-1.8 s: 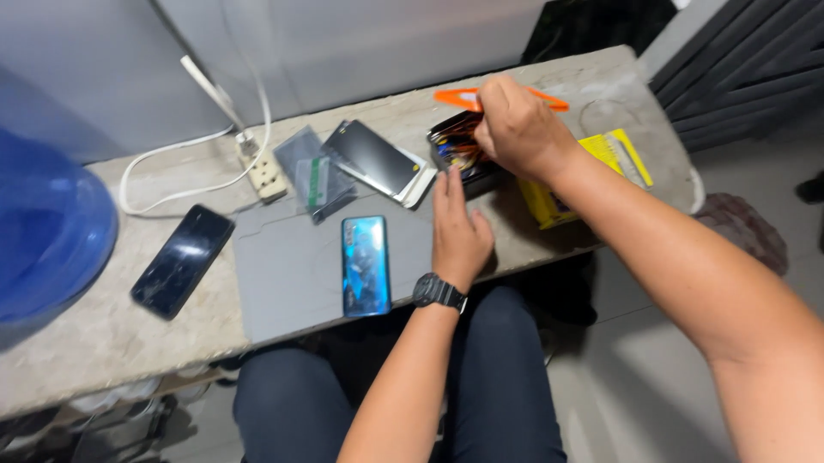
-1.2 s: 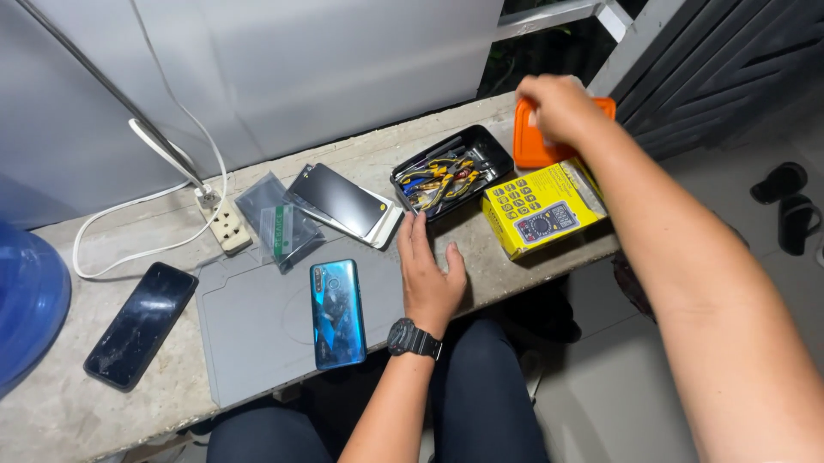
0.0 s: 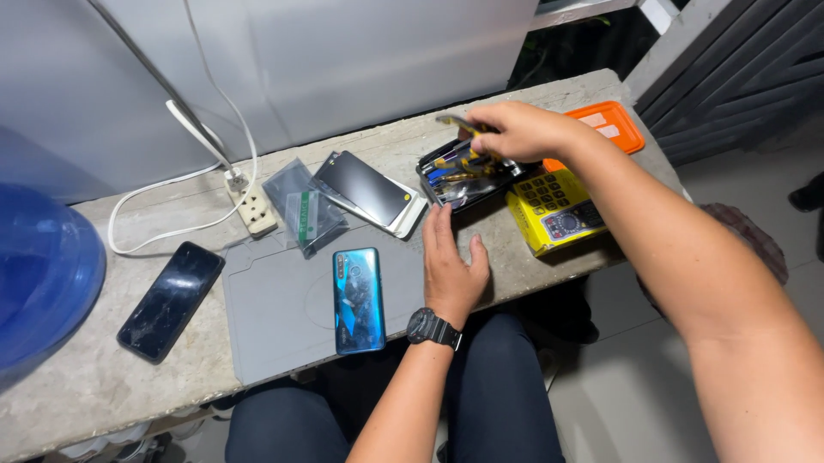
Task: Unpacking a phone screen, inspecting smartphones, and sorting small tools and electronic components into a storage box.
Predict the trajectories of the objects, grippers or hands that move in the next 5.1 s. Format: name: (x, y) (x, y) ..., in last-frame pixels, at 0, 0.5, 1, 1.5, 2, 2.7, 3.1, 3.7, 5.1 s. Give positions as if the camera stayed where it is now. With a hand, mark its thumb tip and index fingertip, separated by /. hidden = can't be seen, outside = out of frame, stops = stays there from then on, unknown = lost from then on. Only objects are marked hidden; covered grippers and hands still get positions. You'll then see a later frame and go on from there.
yellow and black pliers: (474, 141) (559, 101) (550, 141) (569, 150) stops
left hand: (475, 238)/(447, 203) (471, 240)/(447, 206) (473, 240)/(446, 205) (473, 240)/(444, 205) (473, 240)/(444, 206) (474, 240)/(447, 206) (474, 240)/(446, 206) (461, 261)/(435, 230) (310, 281)/(308, 279)
right hand: (475, 148)/(466, 138) (568, 94)/(552, 101) (545, 124)/(533, 111) (459, 159)/(459, 156) (456, 162)/(454, 158) (461, 169)/(456, 169) (460, 169)/(458, 160) (475, 213)/(464, 204) (381, 269)/(366, 258)

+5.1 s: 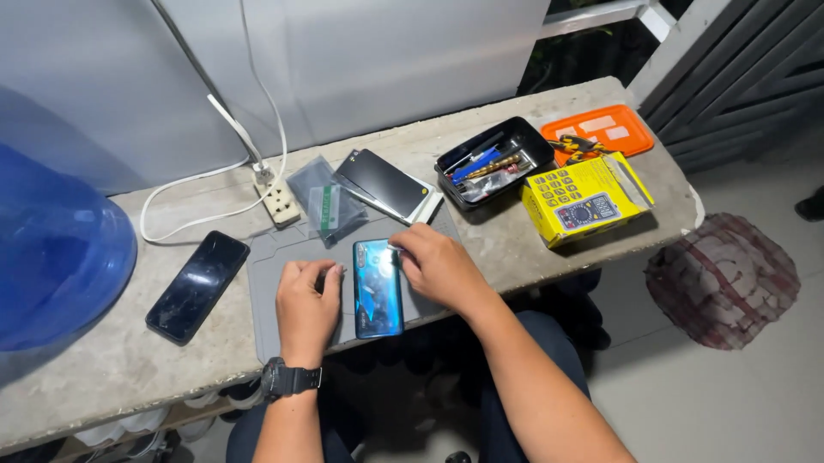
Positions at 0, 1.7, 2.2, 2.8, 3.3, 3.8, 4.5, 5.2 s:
purple craft knife: hidden (393, 246) (385, 259) (440, 196) (447, 197) (410, 251) (458, 230) (455, 242)
blue smartphone: (377, 288) (377, 288) (377, 288) (377, 288) (377, 288) (377, 288) (383, 287) (351, 277)
left hand: (335, 267)/(332, 267) (361, 275)/(372, 274) (362, 256)/(368, 260) (389, 289)/(354, 261) (347, 263)/(339, 252) (382, 259)/(382, 245) (393, 277)/(364, 244) (370, 285)/(359, 245)
right hand: (404, 254)/(390, 244) (403, 251)/(393, 244) (390, 264)/(376, 255) (443, 198)/(440, 188) (450, 190)/(443, 188) (405, 270)/(400, 262) (470, 245)/(458, 230) (453, 248)/(453, 231)

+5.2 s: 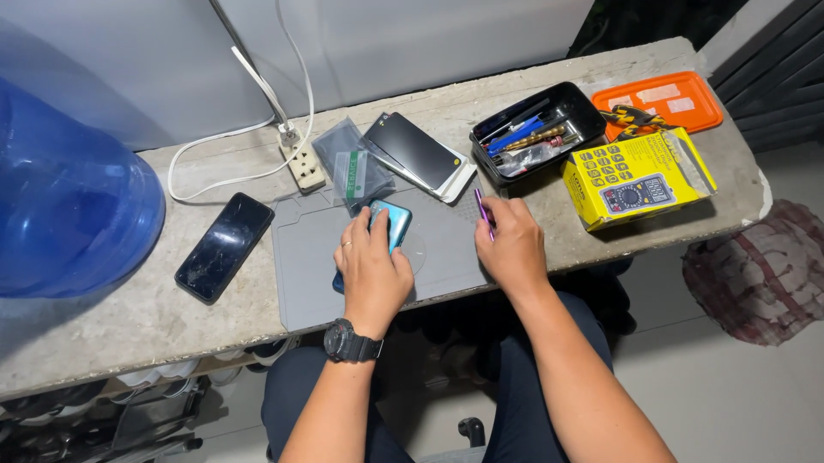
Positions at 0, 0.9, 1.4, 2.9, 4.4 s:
purple craft knife: (485, 216) (465, 230) stops
blue smartphone: (375, 247) (374, 247) (373, 247) (368, 228) (368, 228)
small clear plastic packet: (529, 158) (529, 158) (529, 158) (561, 106) hidden
bunch of small screwdrivers and pry tools: (527, 136) (506, 144) (518, 125) (518, 138) (535, 118)
left hand: (393, 255)/(385, 213) (397, 255)/(387, 220) (395, 255)/(386, 219) (430, 217)/(418, 184) (519, 139)/(532, 98)
right hand: (482, 223)/(484, 204) (532, 157)/(518, 143) (537, 101)/(529, 102) (565, 71)/(561, 71) (578, 172)/(565, 153)

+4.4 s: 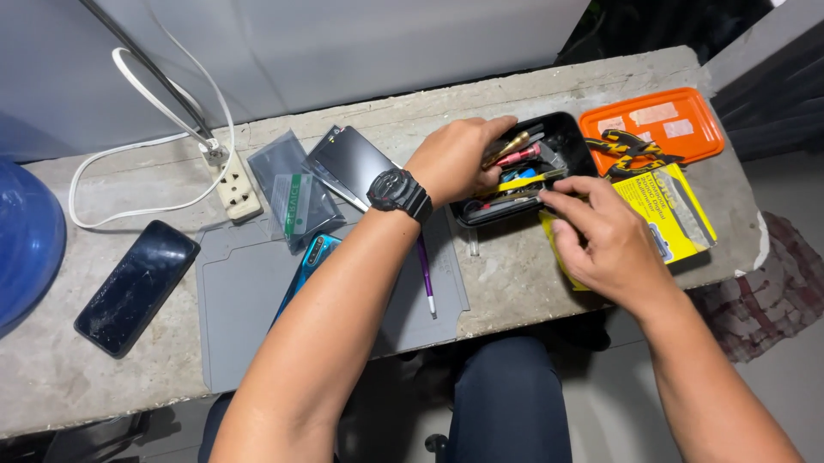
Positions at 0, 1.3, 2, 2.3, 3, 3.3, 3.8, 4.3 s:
small clear plastic packet: hidden (486, 136) (487, 133) (489, 135) (496, 138) (497, 137) (500, 145) (504, 139)
left hand: (492, 169)/(509, 120) (492, 161)/(511, 119) (488, 153)/(510, 117) (494, 160)/(513, 117) (482, 155)/(515, 121) (484, 152)/(519, 116) (483, 168)/(523, 115) (481, 160)/(522, 113)
right hand: (556, 220)/(543, 196) (530, 191)/(514, 166) (509, 178)/(497, 170) (518, 159)/(506, 162) (528, 180)/(514, 174) (526, 165)/(512, 163) (522, 163)/(512, 157) (554, 167)/(546, 158)

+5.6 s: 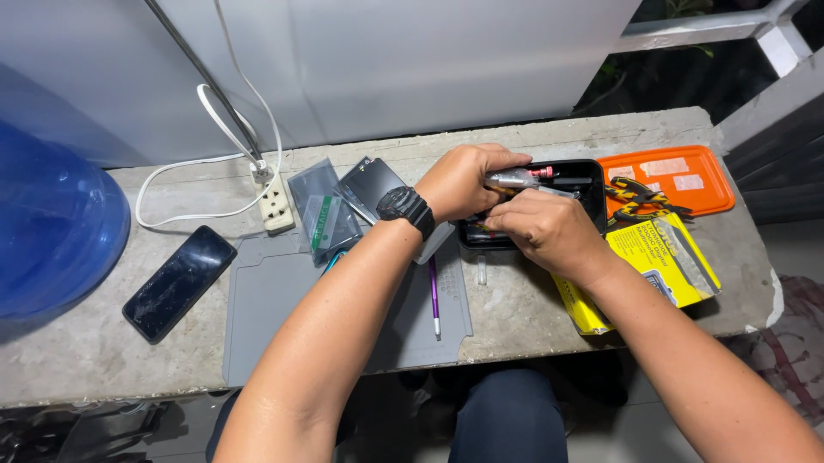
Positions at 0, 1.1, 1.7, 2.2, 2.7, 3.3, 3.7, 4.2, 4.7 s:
small clear plastic packet: (510, 177) (509, 179) (514, 185) (513, 186) (515, 186) (512, 187) (511, 201) (512, 218) (514, 224)
flat metal pry tool: hidden hidden hidden hidden hidden hidden hidden (573, 218) (612, 246)
left hand: (499, 193)/(531, 159) (502, 199)/(528, 161) (495, 200)/(534, 163) (492, 203)/(531, 167) (494, 202)/(529, 167) (493, 201)/(530, 167) (504, 220)/(531, 166) (492, 230)/(532, 165) (492, 227)/(534, 169)
right hand: (498, 217)/(492, 231) (536, 205)/(528, 205) (567, 222)/(558, 219) (552, 215)/(545, 216) (545, 224)/(537, 225) (545, 231)/(542, 236) (545, 226)/(536, 229) (588, 218)/(575, 220) (623, 257)/(627, 254)

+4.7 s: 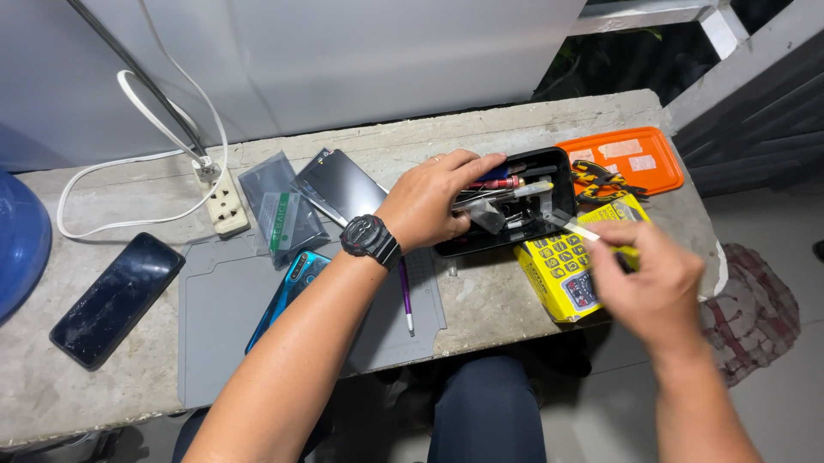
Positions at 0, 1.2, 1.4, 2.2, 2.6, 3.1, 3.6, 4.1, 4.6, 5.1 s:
black storage box: (502, 203) (508, 230) (508, 231) (523, 239) (523, 241) (524, 244) stops
small clear plastic packet: (484, 215) (493, 261) (493, 261) (493, 261) hidden hidden hidden hidden hidden hidden
bunch of small screwdrivers and pry tools: (507, 186) (511, 225) (509, 228) (509, 228) (492, 245) (497, 262) (500, 262) (506, 268) stops
flat metal pry tool: (579, 231) (568, 253) (567, 270) hidden hidden hidden hidden hidden hidden hidden
left hand: (461, 218)/(500, 156) (478, 253)/(510, 184) (476, 238)/(510, 180) (465, 200)/(467, 190) (464, 200)/(467, 195) (466, 197)/(472, 199) (452, 198)/(463, 194) (481, 244)/(497, 200) (479, 216)/(488, 208) (479, 233)/(491, 209)
right hand: (590, 241)/(594, 239) (577, 257)/(578, 254) (559, 267)/(567, 261) (561, 238)/(559, 221) (477, 268)/(493, 225) (488, 289)/(505, 248) stops

